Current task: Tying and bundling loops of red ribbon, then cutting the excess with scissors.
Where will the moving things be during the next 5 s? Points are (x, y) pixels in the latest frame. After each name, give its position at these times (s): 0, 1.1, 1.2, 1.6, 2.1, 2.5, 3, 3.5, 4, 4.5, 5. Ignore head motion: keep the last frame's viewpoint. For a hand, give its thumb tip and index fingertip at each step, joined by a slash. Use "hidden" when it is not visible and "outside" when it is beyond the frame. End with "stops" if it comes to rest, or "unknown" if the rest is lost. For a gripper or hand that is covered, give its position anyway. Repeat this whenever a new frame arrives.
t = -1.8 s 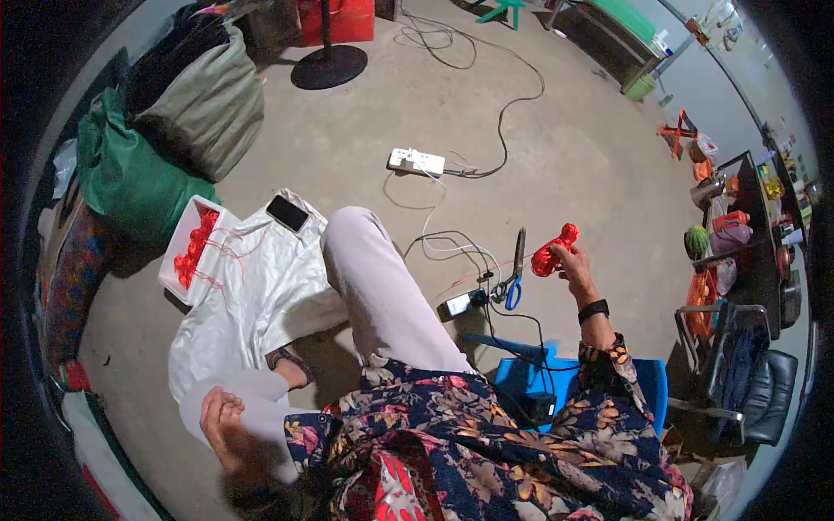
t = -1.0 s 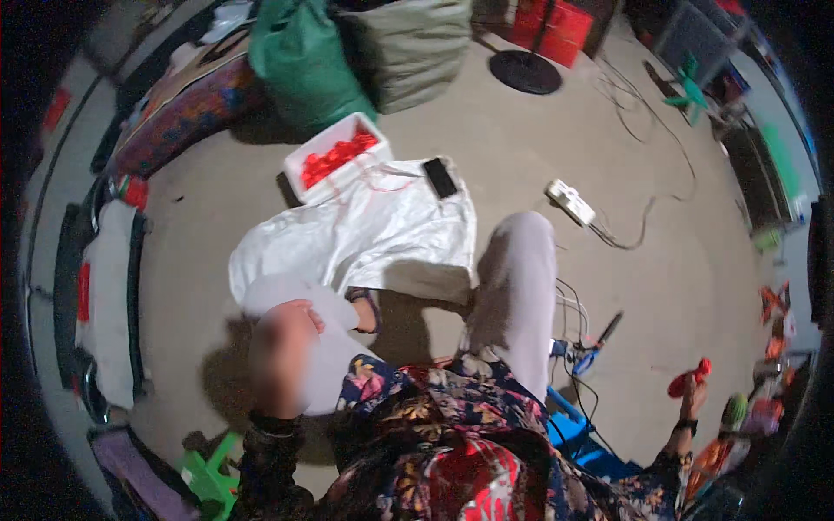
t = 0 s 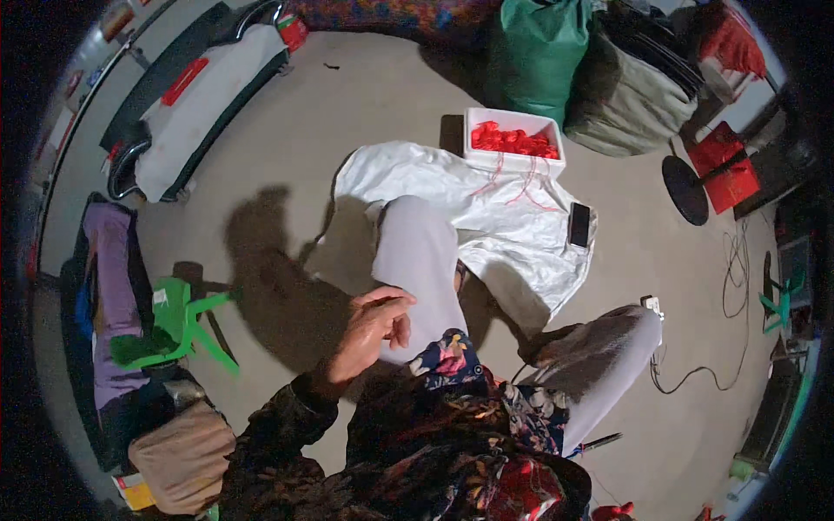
red ribbon bundle: (612, 512) (587, 469) stops
left hand: (404, 303)/(410, 304) (396, 311)/(405, 313) (400, 316)/(408, 313) (396, 307)/(405, 314) (386, 294)/(395, 312) (378, 278)/(383, 303) (392, 267)/(395, 291) (438, 287)/(436, 308) (631, 378)/(621, 377) (659, 328)/(646, 340) (668, 322)/(657, 332)
right hand: (632, 489)/(624, 497) (638, 390)/(632, 380) (639, 385)/(640, 375) (624, 380)/(629, 368) (577, 385)/(586, 367) (571, 380)/(579, 366) (580, 379)/(590, 365) (578, 382)/(588, 370) (577, 378)/(585, 367) (569, 393)/(578, 382) (574, 408)/(588, 396)

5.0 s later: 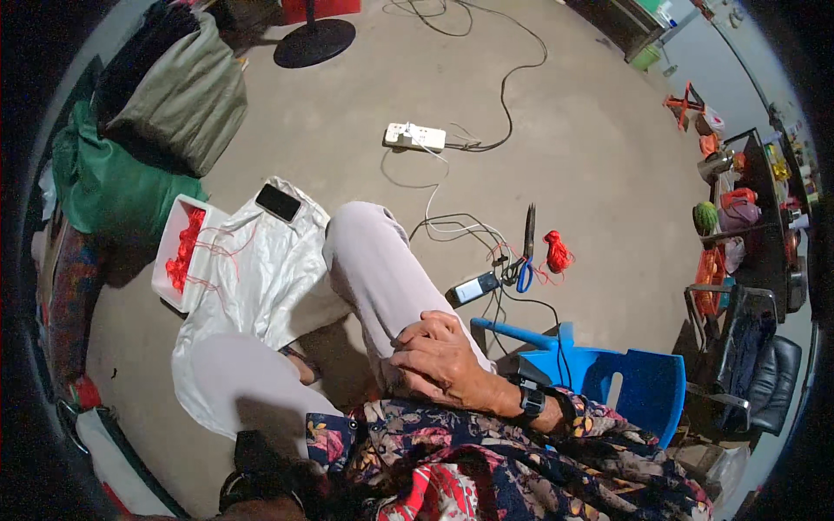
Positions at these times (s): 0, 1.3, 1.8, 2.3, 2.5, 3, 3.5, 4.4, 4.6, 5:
left hand: (228, 414)/(262, 386) (361, 354)/(383, 340) (250, 374)/(259, 366) (229, 404)/(223, 392) (237, 420)/(231, 412) (267, 462)/(263, 455) (272, 451)/(264, 441) (237, 378)/(216, 360) (239, 372)/(218, 356) (238, 351)/(221, 334)
right hand: (409, 376)/(398, 361) (571, 273)/(561, 276) (506, 324)/(501, 329) (516, 320)/(513, 327) (508, 305)/(503, 305) (438, 310)/(438, 265) (422, 292)/(418, 235) (386, 237)/(380, 220) (383, 241)/(377, 224) (371, 246)/(361, 231)

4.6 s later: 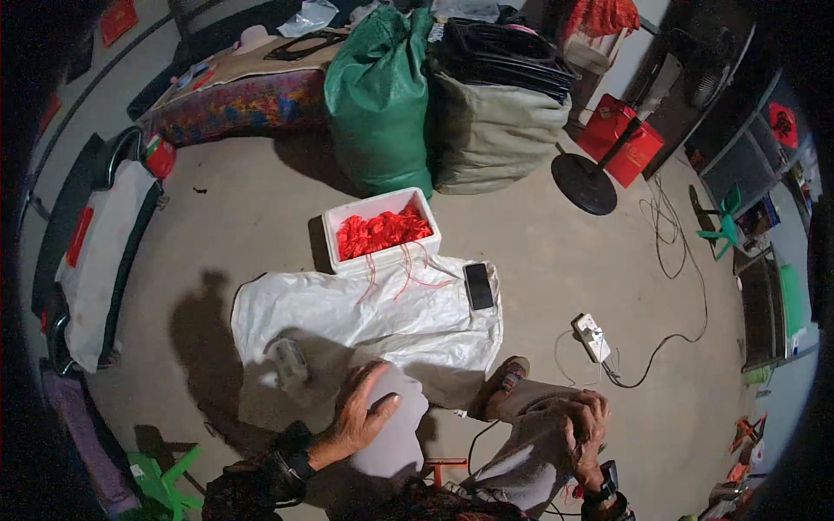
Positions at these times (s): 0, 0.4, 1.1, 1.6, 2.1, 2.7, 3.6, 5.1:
dark handheld device with lit screen: (544, 471) (544, 471) (544, 471) (544, 471) (544, 471) (544, 471) (542, 461) (526, 463)
left hand: (395, 400)/(385, 370) (420, 393)/(413, 366) (408, 386)/(394, 362) (361, 377)/(354, 356) (338, 361)/(338, 346) (343, 363)/(332, 336) (311, 358)/(309, 345) (309, 362)/(306, 355)
right hand: (567, 420)/(572, 407) (562, 418)/(566, 406) (559, 411)/(565, 394) (608, 413)/(600, 406) (608, 459)/(604, 457) (531, 474)/(527, 476) (527, 453)/(516, 457) (505, 459)/(502, 466)

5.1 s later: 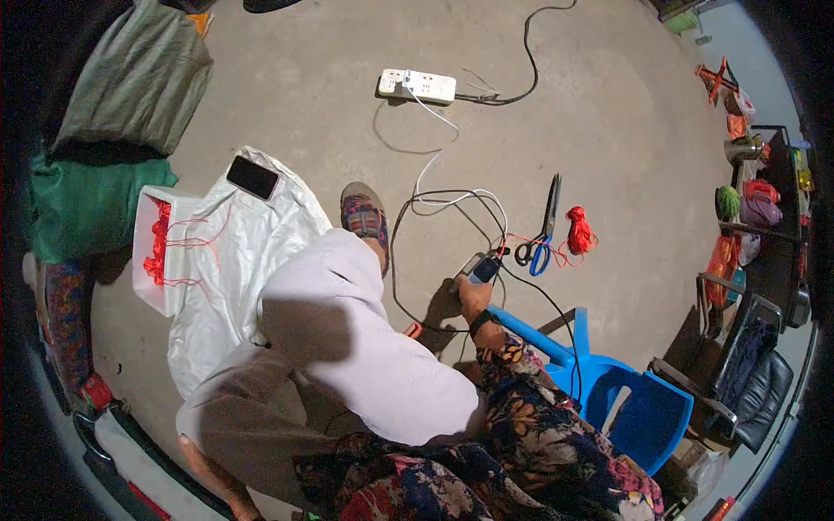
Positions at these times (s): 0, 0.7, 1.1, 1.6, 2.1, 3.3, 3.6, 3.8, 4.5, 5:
black cable with clip: (502, 251) (502, 251) (502, 251) (502, 251) (502, 251) (505, 232) (528, 215) (561, 213) (628, 266) (614, 283)
left hand: (181, 444)/(191, 426) (180, 446)/(184, 436) (181, 447)/(182, 437) (179, 446)/(181, 437) (198, 438)/(178, 427) (191, 440)/(201, 431) (204, 432)/(186, 430) (213, 437)/(188, 434) (180, 433)/(190, 412) (175, 422)/(180, 404)
right hand: (461, 278)/(467, 283) (461, 269)/(466, 271) (457, 272)/(479, 279) (457, 272)/(478, 277) (483, 272)/(489, 270) (490, 270)/(487, 275) (527, 260)/(517, 263) (563, 259)/(551, 264) (638, 310)/(630, 304) (619, 328)/(619, 313)

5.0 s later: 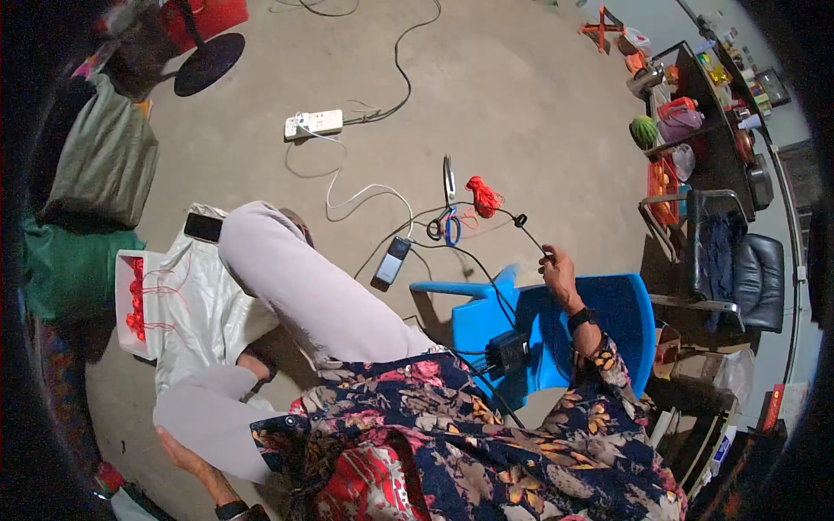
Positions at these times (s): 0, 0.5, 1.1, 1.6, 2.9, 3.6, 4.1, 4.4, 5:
left hand: (160, 429)/(165, 418) (163, 435)/(168, 424) (170, 439)/(176, 430) (178, 461)/(185, 448) (160, 430)/(173, 423) (169, 448)/(178, 438) (181, 462)/(186, 452) (202, 473)/(186, 469) (176, 469)/(181, 464)
right hand: (547, 261)/(542, 249) (537, 251)/(539, 235) (526, 223)/(521, 217) (441, 274)/(437, 276) (536, 283)/(531, 286) (484, 279)/(481, 278) (451, 250)/(449, 249) (435, 247)/(434, 242) (394, 264)/(404, 272)

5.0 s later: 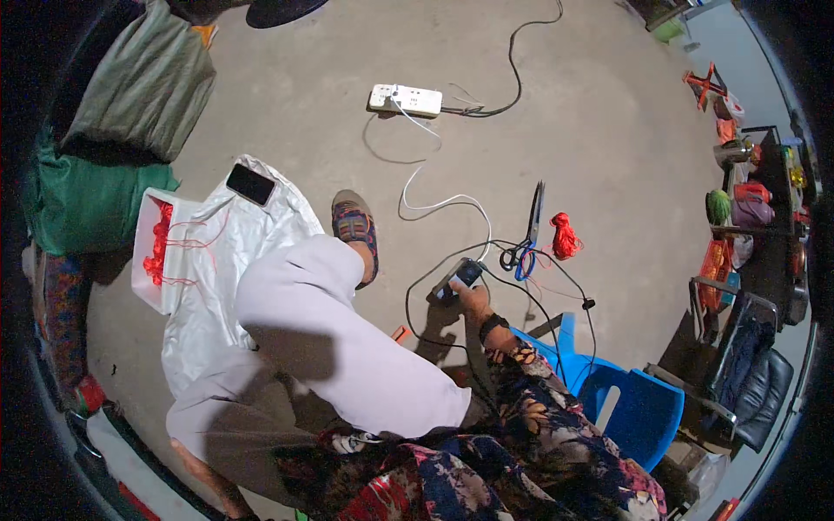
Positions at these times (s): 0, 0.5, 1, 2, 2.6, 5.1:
dark handheld device with lit screen: (461, 279) (463, 278) (461, 273) (464, 276) (478, 275) (495, 264)
left hand: (174, 446)/(178, 434) (174, 450)/(178, 450) (177, 454)/(181, 453) (189, 464)/(199, 446) (186, 441)/(191, 431) (150, 347)/(158, 343)
right hand: (453, 282)/(459, 291) (449, 282)/(456, 289) (445, 281)/(455, 291) (449, 287)/(453, 284) (461, 281)/(467, 293) (475, 276)/(484, 282)

